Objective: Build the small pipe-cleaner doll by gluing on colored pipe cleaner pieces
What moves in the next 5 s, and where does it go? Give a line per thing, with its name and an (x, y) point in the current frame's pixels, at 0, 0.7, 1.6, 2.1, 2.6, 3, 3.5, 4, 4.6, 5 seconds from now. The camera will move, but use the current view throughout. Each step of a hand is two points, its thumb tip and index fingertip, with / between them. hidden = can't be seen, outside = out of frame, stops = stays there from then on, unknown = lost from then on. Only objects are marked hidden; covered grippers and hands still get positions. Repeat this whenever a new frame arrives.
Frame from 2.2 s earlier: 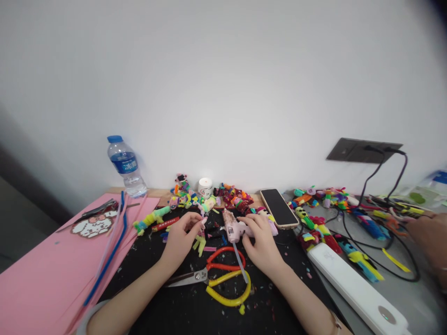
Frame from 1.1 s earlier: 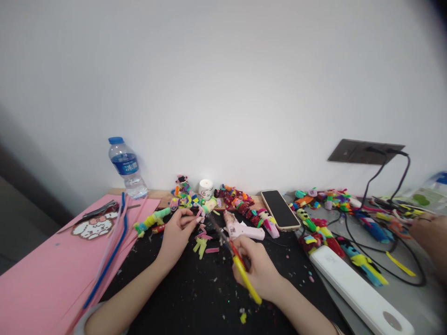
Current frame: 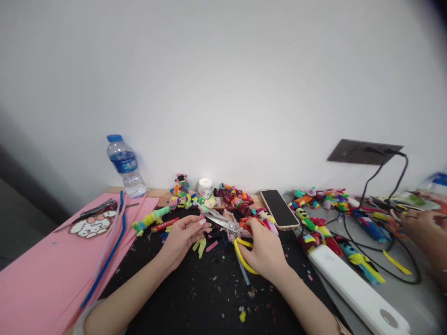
short pink pipe cleaner piece: (205, 223) (205, 230) (208, 233) (208, 234) (208, 235) hidden hidden hidden (205, 234) (205, 234)
pale lilac bent pipe cleaner piece: hidden hidden hidden hidden hidden hidden (190, 223) (190, 223) (189, 224) (198, 219)
left hand: (205, 220)/(204, 220) (206, 221)/(202, 224) (211, 229)/(206, 231) (212, 228)/(206, 231) (210, 226)/(206, 230) (210, 233)/(214, 234) (217, 250)/(218, 256) (211, 240)/(210, 247) (190, 223)/(188, 224) (195, 220)/(195, 222)
right hand: (241, 241)/(245, 231) (243, 240)/(244, 230) (239, 240)/(242, 230) (242, 240)/(244, 236) (243, 237)/(249, 237) stops

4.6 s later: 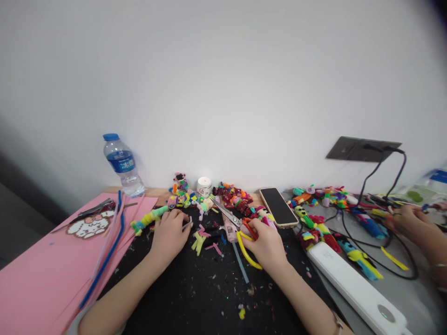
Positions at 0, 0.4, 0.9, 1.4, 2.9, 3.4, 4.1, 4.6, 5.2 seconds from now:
pale lilac bent pipe cleaner piece: (188, 223) (197, 218) (199, 218) (200, 221) (210, 226) (200, 223) (207, 229) stops
left hand: (189, 222)/(187, 223) (194, 219)/(194, 221) (196, 215)/(200, 214) (201, 217)/(198, 215) (214, 230)/(204, 240) (201, 229)/(195, 238) (206, 239)/(199, 247) (206, 240)/(199, 248) (205, 237)/(200, 245)
right hand: (242, 233)/(249, 235) (242, 234)/(249, 235) (242, 235)/(246, 233) (238, 238)/(246, 233) (245, 235)/(247, 225) (252, 231)/(250, 221) (253, 231)/(247, 227) (251, 231)/(249, 231) (250, 236)/(246, 234)

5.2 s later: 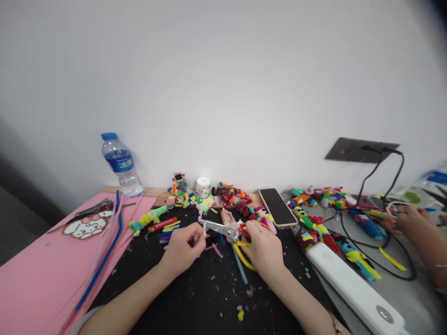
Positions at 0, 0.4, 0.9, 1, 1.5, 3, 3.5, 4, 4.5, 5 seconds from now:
scissors with red and yellow handles: (236, 234) (242, 225) (243, 222) (243, 222) (243, 224) (245, 224) (244, 224) stops
pale lilac bent pipe cleaner piece: (205, 227) (206, 221) (200, 223) (198, 223) (189, 223) stops
left hand: (204, 237)/(199, 245) (205, 227)/(202, 238) (200, 225)/(197, 233) (195, 221)/(193, 229) (188, 216)/(183, 227) (189, 209)/(191, 212) (193, 212)/(194, 208) (185, 212)/(187, 213) (184, 213)/(186, 216) (188, 207)/(191, 208)
right hand: (249, 236)/(245, 235) (249, 232)/(249, 226) (248, 231)/(246, 222) (248, 231)/(246, 222) (246, 232)/(245, 224) (248, 232)/(247, 223) (248, 232)/(246, 223) stops

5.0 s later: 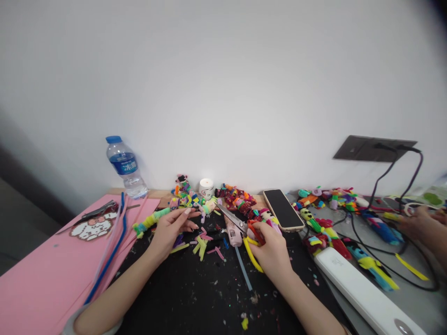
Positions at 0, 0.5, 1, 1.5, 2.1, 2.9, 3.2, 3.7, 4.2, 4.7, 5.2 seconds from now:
scissors with red and yellow handles: (247, 230) (246, 231) (245, 230) (245, 231) (238, 238) (199, 285) (186, 288) stops
left hand: (191, 210)/(194, 211) (196, 213)/(200, 211) (197, 215)/(201, 214) (200, 218)/(201, 214) (195, 212)/(194, 218) (200, 218)/(188, 228) (199, 215)/(199, 225) (202, 223)/(220, 234) (205, 227)/(227, 244) (204, 229)/(226, 246) (198, 218)/(205, 222)
right hand: (252, 238)/(249, 229) (251, 239)/(249, 229) (251, 239)/(248, 229) (251, 239)/(249, 229) (249, 247)/(243, 235) (207, 292)/(209, 276) (194, 299)/(198, 281) (228, 238)/(222, 229) (232, 236)/(226, 241) (232, 236)/(229, 245) (237, 227)/(242, 238)

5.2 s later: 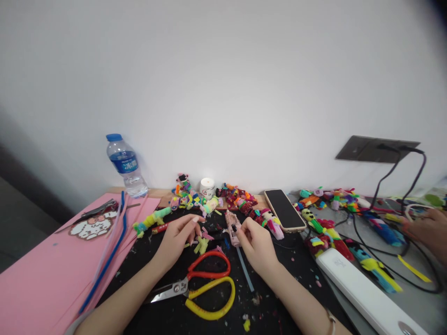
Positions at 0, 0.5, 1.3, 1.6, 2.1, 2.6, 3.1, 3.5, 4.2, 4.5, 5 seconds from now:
pink hot glue gun: (234, 230) (234, 230) (234, 230) (234, 230) (234, 230) (234, 230) (237, 233) (237, 233) (249, 226) stops
short pink pipe cleaner piece: (207, 235) (207, 235) (207, 235) (207, 235) (208, 239) (209, 229) (207, 232) (211, 230) (208, 225) stops
left hand: (200, 218)/(206, 222) (206, 230)/(210, 231) (177, 210)/(175, 205) (179, 220)/(179, 222) (205, 238)/(208, 241) (202, 230)/(207, 229) (206, 226)/(206, 230) (209, 222)/(198, 233) (211, 229)/(211, 214) (212, 230)/(211, 216) (213, 232)/(211, 222)
right hand: (239, 228)/(243, 239) (243, 232)/(244, 239) (256, 235)/(258, 246) (252, 236)/(260, 245) (252, 245)/(264, 253) (251, 247)/(263, 253) (253, 233)/(247, 228) (252, 242)/(243, 225) (244, 233)/(241, 230) (242, 235)/(238, 227) (242, 232)/(242, 228)

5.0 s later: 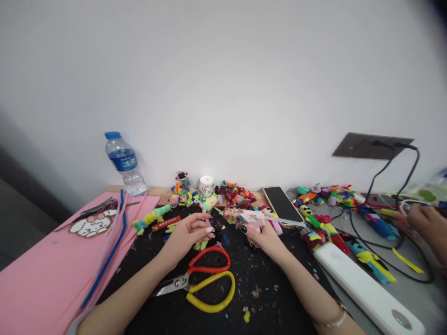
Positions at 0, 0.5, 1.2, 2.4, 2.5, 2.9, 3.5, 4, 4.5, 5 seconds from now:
pink hot glue gun: (249, 219) (248, 219) (243, 223) (243, 225) (243, 225) (243, 225) (245, 224) (244, 225) (243, 225) (241, 222)
left hand: (213, 228)/(211, 218) (210, 228)/(210, 212) (213, 233)/(214, 220) (214, 231)/(213, 218) (214, 230)/(213, 218) (214, 229)/(212, 217) (215, 232)/(211, 219) (214, 231)/(209, 223) (214, 230)/(209, 221) (210, 222)/(202, 214)
right hand: (242, 227)/(242, 223) (242, 227)/(242, 225) (239, 232)/(233, 221) (239, 233)/(233, 223) (239, 234)/(233, 223) (239, 234)/(233, 225) (240, 231)/(234, 222) (240, 233)/(234, 223) (239, 235)/(233, 228) (245, 229)/(241, 224)

